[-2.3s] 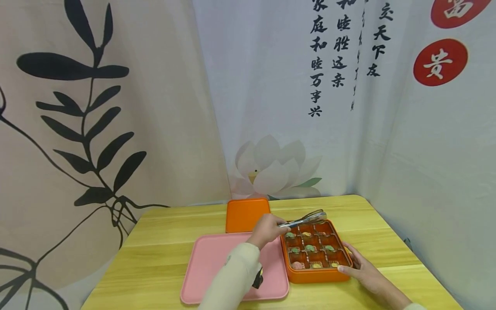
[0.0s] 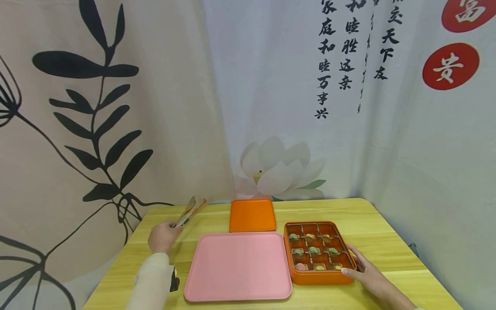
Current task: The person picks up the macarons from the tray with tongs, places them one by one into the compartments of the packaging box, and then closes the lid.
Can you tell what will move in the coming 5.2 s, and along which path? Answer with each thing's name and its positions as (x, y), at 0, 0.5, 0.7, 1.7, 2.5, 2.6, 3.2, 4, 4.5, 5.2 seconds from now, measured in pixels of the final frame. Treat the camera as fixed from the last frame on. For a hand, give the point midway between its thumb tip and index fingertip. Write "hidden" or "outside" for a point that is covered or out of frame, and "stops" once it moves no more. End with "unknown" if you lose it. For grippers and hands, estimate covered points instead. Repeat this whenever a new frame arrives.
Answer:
metal tongs: (183, 220) (169, 227) (168, 231) (170, 234) stops
left hand: (175, 226) (159, 236) (158, 237) (162, 234) (187, 216) (193, 213) (218, 211) (225, 217) (228, 219) (222, 216)
right hand: (340, 255) (340, 256) (340, 256) (340, 256) (335, 218) (324, 210) (278, 201) (262, 214) (265, 215) (267, 212)

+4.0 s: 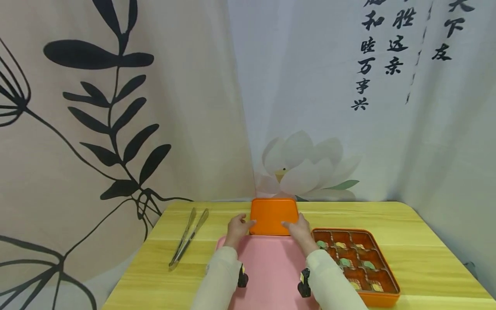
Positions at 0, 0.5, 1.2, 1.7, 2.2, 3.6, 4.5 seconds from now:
orange square box lid: (274, 217) (274, 216) (271, 214) (276, 208) (287, 212) (308, 213) (308, 204)
left hand: (246, 218) (249, 220) (242, 217) (244, 214) (255, 211) (274, 206) (273, 202)
right hand: (286, 217) (289, 218) (291, 215) (297, 212) (311, 211) (334, 206) (333, 201)

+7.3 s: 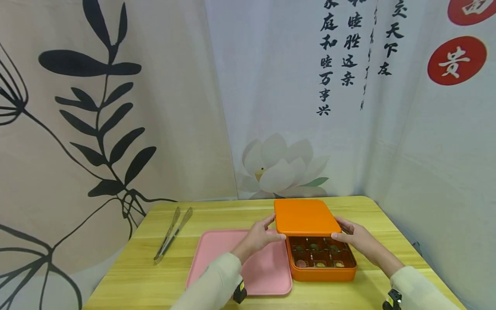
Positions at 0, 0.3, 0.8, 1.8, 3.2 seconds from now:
orange square box lid: (306, 217) (310, 223) (317, 232) (320, 242) (320, 242)
left hand: (276, 222) (279, 229) (287, 240) (291, 251) (288, 231)
right hand: (328, 223) (331, 229) (341, 241) (344, 253) (332, 230)

